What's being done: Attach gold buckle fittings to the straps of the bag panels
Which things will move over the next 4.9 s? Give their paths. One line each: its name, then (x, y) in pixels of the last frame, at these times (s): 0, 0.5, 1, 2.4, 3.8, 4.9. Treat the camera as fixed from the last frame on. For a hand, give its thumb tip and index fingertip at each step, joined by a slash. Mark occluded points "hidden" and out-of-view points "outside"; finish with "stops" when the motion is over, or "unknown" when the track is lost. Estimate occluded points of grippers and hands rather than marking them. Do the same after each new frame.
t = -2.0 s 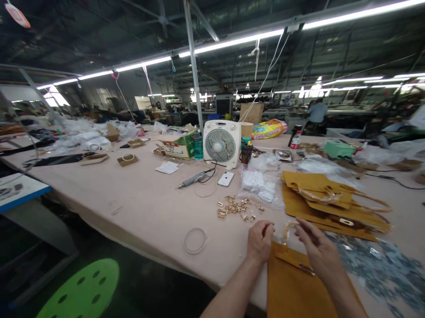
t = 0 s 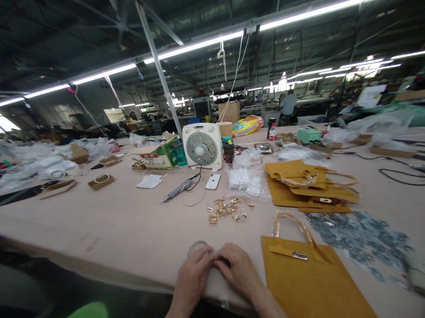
mustard yellow bag panel with handle: (309, 281) (309, 281) (309, 281) (322, 287) (320, 289) (318, 290)
left hand: (210, 261)/(218, 256) (214, 263)/(219, 260) (203, 257)/(211, 251) (272, 250)/(271, 245) (281, 259)/(266, 242) (279, 259)/(270, 240)
right hand: (217, 262)/(215, 263) (216, 263)/(210, 264) (240, 251)/(240, 256) (285, 236)/(279, 234) (279, 245)/(271, 241) (281, 241)/(278, 249)

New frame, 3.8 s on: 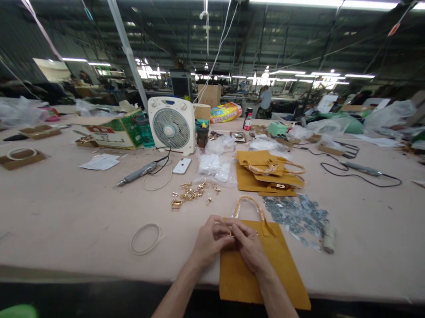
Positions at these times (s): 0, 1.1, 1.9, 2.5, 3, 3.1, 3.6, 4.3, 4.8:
mustard yellow bag panel with handle: (260, 265) (258, 266) (253, 262) (253, 260) (262, 258) (263, 259) (264, 258) (262, 258) (265, 260)
left hand: (234, 239)/(224, 225) (233, 240)/(227, 223) (228, 227)/(232, 224) (231, 236)/(229, 228) (229, 229)/(228, 225) (230, 229)/(228, 225) (232, 231)/(232, 223) (229, 230)/(231, 225) (227, 228)/(233, 222)
right hand: (234, 227)/(228, 224) (237, 223)/(233, 231) (237, 226)/(231, 219) (233, 228)/(231, 229) (233, 227)/(232, 229) (235, 227)/(232, 229) (237, 226)/(233, 231) (234, 232)/(227, 231) (235, 227)/(232, 230)

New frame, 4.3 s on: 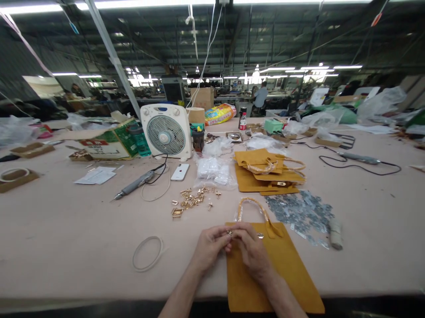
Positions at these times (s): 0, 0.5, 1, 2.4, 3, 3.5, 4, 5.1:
mustard yellow bag panel with handle: (270, 267) (271, 268) (266, 269) (268, 271) (273, 271) (272, 279) (272, 280) (279, 275)
left hand: (233, 237)/(234, 231) (231, 235)/(236, 228) (232, 237)/(237, 239) (229, 237)/(228, 231) (233, 239)/(235, 239) (233, 240)/(235, 241) (235, 241)/(236, 241) (234, 242)/(239, 244)
right hand: (238, 238)/(231, 238) (239, 233)/(237, 237) (240, 238)/(236, 239) (236, 238)/(234, 231) (238, 236)/(233, 234) (239, 238)/(234, 237) (249, 227)/(240, 221) (246, 241)/(237, 227)

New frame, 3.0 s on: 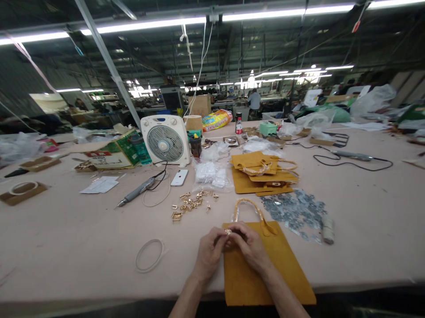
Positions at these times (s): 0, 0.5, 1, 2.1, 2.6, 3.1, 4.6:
mustard yellow bag panel with handle: (264, 264) (263, 271) (264, 273) (270, 268) (261, 266) (260, 268) (255, 259)
gold turn-lock fitting: hidden hidden hidden hidden (277, 229) (274, 225) (261, 227)
left hand: (227, 237)/(229, 237) (227, 238)/(230, 239) (229, 239)/(230, 239) (229, 240)/(233, 242) (243, 250)/(238, 230) (235, 223)/(231, 222) (239, 229)/(248, 228)
right hand: (232, 234)/(228, 233) (232, 236)/(228, 235) (243, 225)/(235, 220) (238, 237)/(231, 225) (273, 231)/(272, 225) (272, 229)/(270, 223) (266, 233)/(258, 224)

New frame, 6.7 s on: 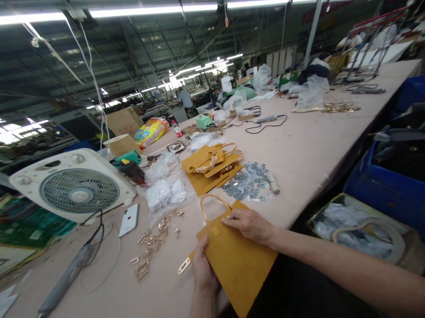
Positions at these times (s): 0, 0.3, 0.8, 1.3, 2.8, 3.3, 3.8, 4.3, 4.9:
mustard yellow bag panel with handle: (236, 254) (236, 254) (238, 256) (239, 250) (228, 254) (236, 248) (230, 243) (225, 239) (230, 261)
gold turn-lock fitting: (227, 219) (227, 219) (228, 221) (225, 221) (213, 229) (223, 233) hidden hidden (213, 232)
small gold buckle fitting: hidden hidden hidden hidden hidden hidden hidden (159, 236) (193, 213)
left hand: (212, 237)/(218, 227) (214, 235)/(220, 228) (213, 235)/(220, 226) (210, 234)/(217, 225) (188, 250)/(189, 242) (201, 250)/(201, 242) (197, 251)/(202, 244) (193, 253)/(201, 244) (187, 250)/(190, 236)
right hand: (232, 224)/(223, 224) (233, 223)/(225, 225) (236, 228)/(222, 227) (240, 230)/(221, 225) (254, 183)/(253, 182) (224, 207)/(223, 201) (166, 240)/(162, 238) (162, 242)/(159, 241) (193, 217)/(192, 212)

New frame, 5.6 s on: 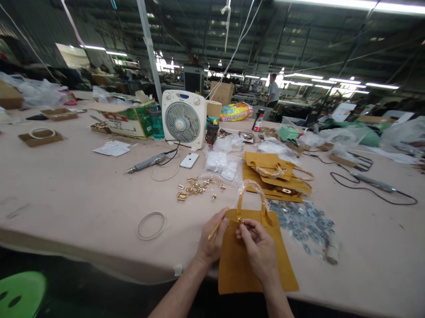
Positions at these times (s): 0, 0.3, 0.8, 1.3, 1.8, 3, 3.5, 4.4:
small gold buckle fitting: (240, 222) (237, 219) (238, 221) (236, 222) (234, 221) hidden (228, 229) (229, 224)
left hand: (225, 220)/(228, 210) (225, 220)/(227, 210) (227, 219)/(230, 210) (226, 220)/(231, 210) (227, 220)/(230, 211) (224, 215)/(229, 216) (219, 215)/(222, 228) (224, 214)/(226, 215)
right hand: (241, 227)/(241, 221) (239, 224)/(237, 218) (237, 228)/(236, 219) (237, 228)/(235, 219) (235, 227)/(233, 218) (246, 205)/(238, 201) (197, 197)/(193, 196) (234, 197)/(230, 192)

